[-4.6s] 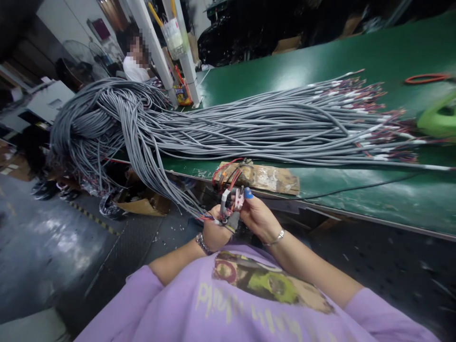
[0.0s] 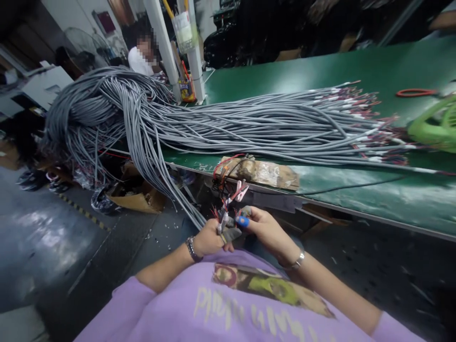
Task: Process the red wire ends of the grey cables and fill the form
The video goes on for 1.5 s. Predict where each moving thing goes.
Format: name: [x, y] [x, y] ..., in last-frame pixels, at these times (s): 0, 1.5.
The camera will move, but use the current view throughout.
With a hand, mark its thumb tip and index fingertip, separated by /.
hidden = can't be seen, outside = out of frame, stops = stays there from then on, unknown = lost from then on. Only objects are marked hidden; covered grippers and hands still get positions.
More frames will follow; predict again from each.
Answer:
bunch of grey cables with red wire ends: [219, 226] [212, 211]
left hand: [245, 233]/[229, 247] [237, 215]/[229, 228]

